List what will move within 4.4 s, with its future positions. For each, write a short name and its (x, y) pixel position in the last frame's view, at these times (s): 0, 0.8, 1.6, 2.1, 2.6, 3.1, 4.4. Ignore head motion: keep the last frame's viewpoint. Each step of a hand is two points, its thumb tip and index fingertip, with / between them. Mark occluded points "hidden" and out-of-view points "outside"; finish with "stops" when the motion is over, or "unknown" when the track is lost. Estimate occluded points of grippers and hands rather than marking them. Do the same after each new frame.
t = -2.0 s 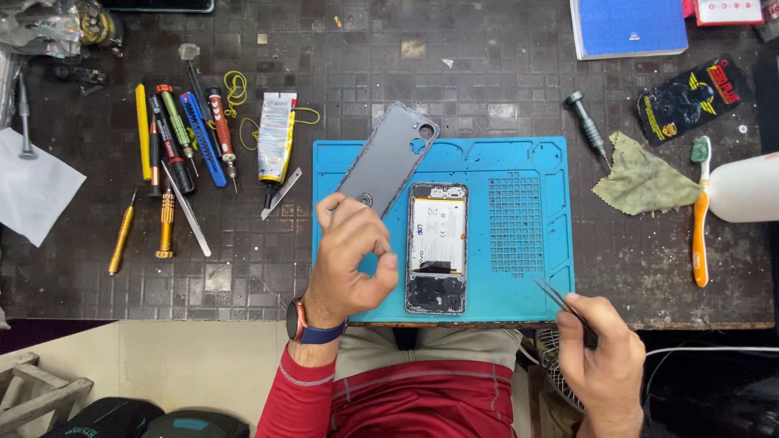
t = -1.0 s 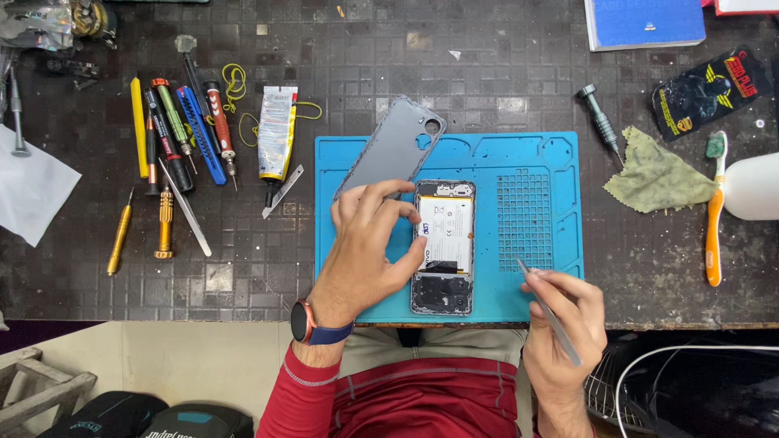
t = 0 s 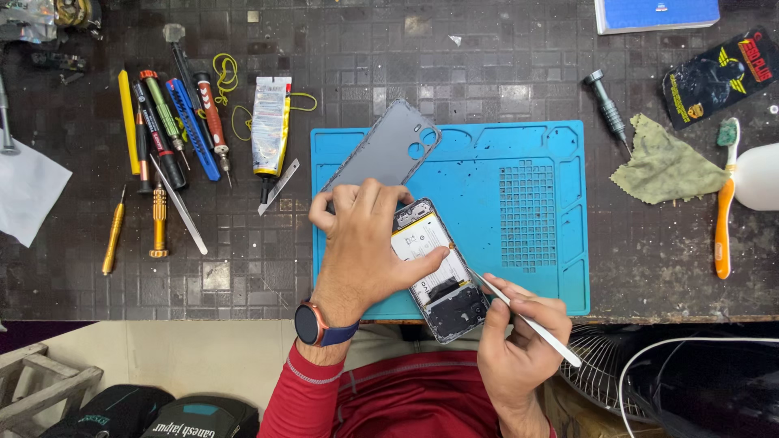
silver metal tweezers: (526, 318) (525, 322) (526, 317) (521, 315) (508, 303) (518, 306) (522, 232)
left hand: (446, 256)/(405, 203) (446, 254)/(405, 202) (445, 255)/(404, 203) (444, 256)/(404, 203) (444, 257)/(404, 201) (447, 332)/(441, 200) (457, 334)/(441, 231)
right hand: (495, 300)/(519, 298) (493, 300)/(524, 305) (495, 297)/(525, 301) (491, 294)/(518, 298) (482, 285)/(501, 288) (488, 288)/(514, 291) (502, 237)/(507, 229)

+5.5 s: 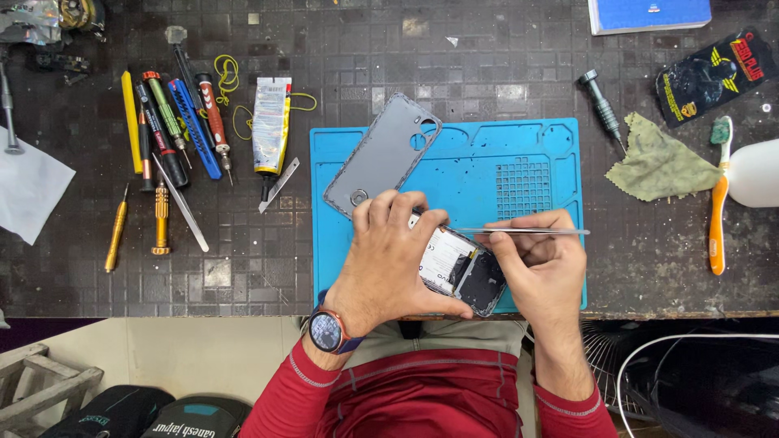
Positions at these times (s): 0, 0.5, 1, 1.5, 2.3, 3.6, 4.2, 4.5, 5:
opened smartphone with exposed battery: (446, 260) (445, 260) (451, 241) (457, 227) (455, 232) stops
silver metal tweezers: (520, 231) (542, 249) (613, 256) (615, 253) (582, 248) (520, 329) (511, 334) (504, 336) (500, 329)
left hand: (471, 321)/(441, 218) (468, 310)/(427, 223) (485, 277)/(421, 225) (457, 246)/(450, 224) (482, 298)/(430, 242) (468, 169)/(463, 161) (465, 168)/(461, 161) (467, 172)/(463, 165) (468, 174)/(458, 168)
right hand: (498, 233)/(517, 226) (512, 242)/(533, 234) (593, 242)/(609, 248) (600, 243)/(614, 245) (557, 237)/(577, 240) (485, 311)/(517, 313) (477, 315)/(508, 317) (469, 312)/(498, 319) (468, 303)/(494, 315)

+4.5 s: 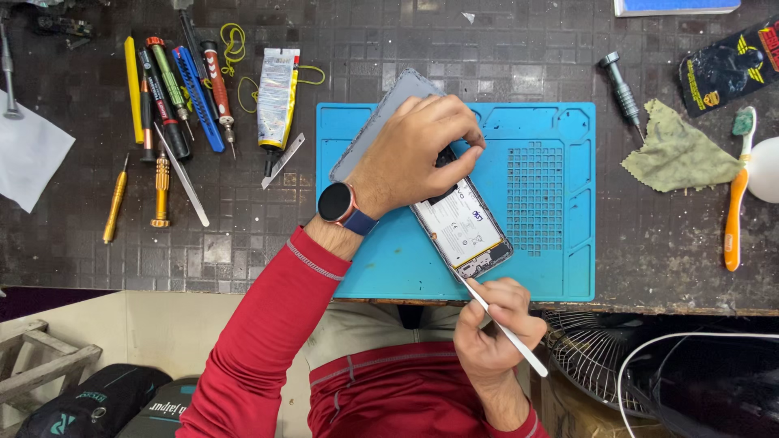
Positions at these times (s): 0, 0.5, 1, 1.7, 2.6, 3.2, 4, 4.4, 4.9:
silver metal tweezers: (504, 325) (500, 318) (515, 303) (541, 255) (503, 262) (503, 284) (491, 271) (469, 255) (478, 255)
left hand: (474, 155)/(470, 148) (475, 157)/(466, 151) (472, 155)/(464, 149) (479, 279)/(466, 258) (481, 273)/(465, 249) (482, 207)/(468, 191) (482, 206)/(465, 190) (478, 189)/(455, 184) (474, 182)/(448, 178)
right hand: (469, 299)/(499, 308) (468, 290)/(494, 304) (478, 284)/(506, 287) (503, 269)/(508, 248) (494, 272)/(496, 254) (497, 291)/(505, 271) (497, 282)/(502, 268) (503, 258)/(477, 242) (499, 250)/(484, 242)

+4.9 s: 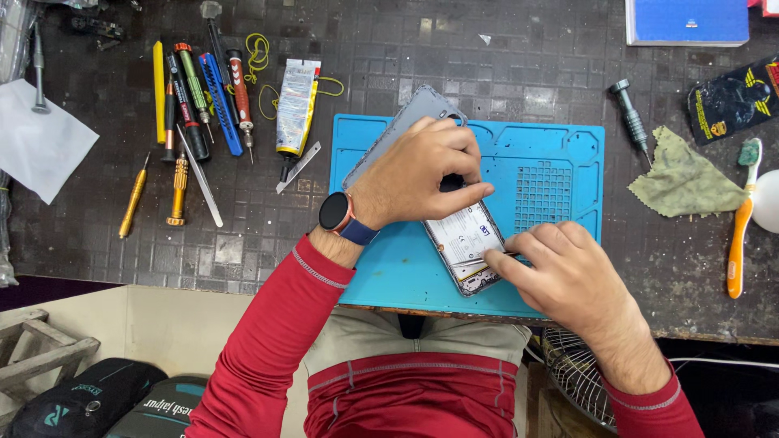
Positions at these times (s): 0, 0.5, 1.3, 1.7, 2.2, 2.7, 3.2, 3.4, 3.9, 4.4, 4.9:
opened smartphone with exposed battery: (463, 232) (465, 233) (466, 233) (465, 233) (464, 233) (459, 232) (458, 236) (457, 238) (447, 239) (447, 243) (444, 236)
silver metal tweezers: (486, 266) (489, 284) (478, 287) (473, 283) (482, 275) (477, 264) (474, 266) (473, 270) (459, 270) (509, 232) (529, 222)
left hand: (486, 196)/(460, 190) (485, 194)/(461, 189) (484, 194)/(461, 188) (484, 192)/(461, 188) (486, 190)/(461, 187) (496, 190)/(478, 182) (503, 210)/(476, 205) (501, 215)/(471, 214) (495, 221)/(461, 222) (493, 218)/(482, 210) (487, 215)/(484, 206)
right hand: (506, 263)/(492, 255) (499, 295)/(501, 278) (482, 297)/(491, 285) (476, 291)/(482, 280) (485, 289)/(486, 275) (488, 273)/(485, 255) (487, 272)/(484, 256) (492, 268)/(480, 254) (469, 279)/(466, 268) (516, 231)/(520, 226) (529, 223)/(537, 216)

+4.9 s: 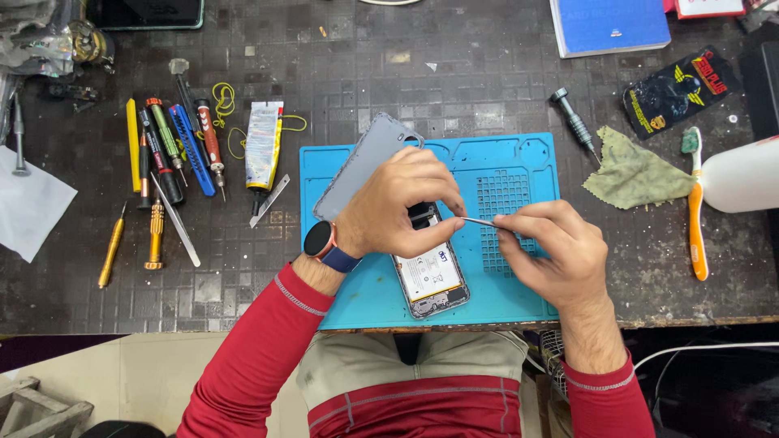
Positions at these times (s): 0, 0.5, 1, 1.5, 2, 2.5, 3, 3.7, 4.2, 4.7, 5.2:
silver metal tweezers: (499, 226) (500, 231) (504, 230) (506, 222) (569, 204) (608, 190) (613, 199) (561, 292) (507, 328) (473, 354) (467, 355)
left hand: (456, 224)/(451, 216) (444, 216)/(442, 209) (412, 200)/(403, 196) (425, 194)/(402, 198) (407, 180)/(389, 182) (399, 139)/(391, 158) (414, 149)/(395, 153) (436, 178)/(418, 171) (440, 180)/(423, 176) (439, 188)/(424, 180) (439, 195)/(430, 184)
right hand: (500, 228)/(504, 219) (494, 232)/(497, 222) (499, 230)/(500, 220) (503, 224)/(505, 212) (566, 203)/(579, 198) (603, 207)/(611, 176) (595, 196)/(613, 183) (519, 272)/(544, 268) (479, 328)/(494, 316) (440, 335)/(452, 329) (433, 332)/(446, 328)

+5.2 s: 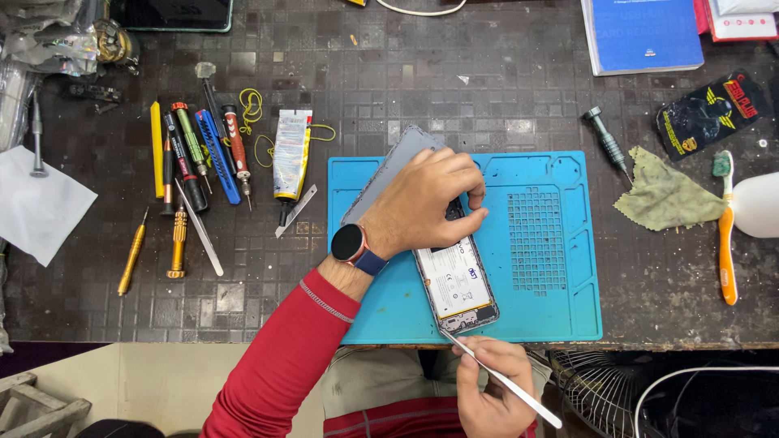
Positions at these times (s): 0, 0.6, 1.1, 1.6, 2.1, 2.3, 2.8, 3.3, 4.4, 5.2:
opened smartphone with exposed battery: (453, 271) (455, 268) (453, 269) (454, 269) (453, 270) (454, 271) (454, 272) (453, 273) (446, 266) (451, 242)
silver metal tweezers: (502, 378) (490, 374) (530, 349) (519, 309) (520, 325) (523, 347) (516, 367) (508, 381) (499, 369) (499, 367)
left hand: (480, 216)/(470, 204) (488, 220)/(466, 213) (482, 220)/(465, 210) (482, 242)/(471, 217) (483, 242)/(471, 218) (482, 242)/(466, 220) (484, 244)/(465, 222) (483, 253)/(473, 239) (438, 345)/(488, 295) (456, 340)/(457, 330)
right hand: (465, 352)/(480, 349) (460, 349)/(474, 352) (488, 340)/(499, 331) (494, 322)/(491, 316) (491, 332)/(489, 324) (487, 344)/(492, 337) (479, 353)/(488, 346) (475, 356)/(491, 361) (468, 340)/(479, 354) (466, 342)/(484, 336)

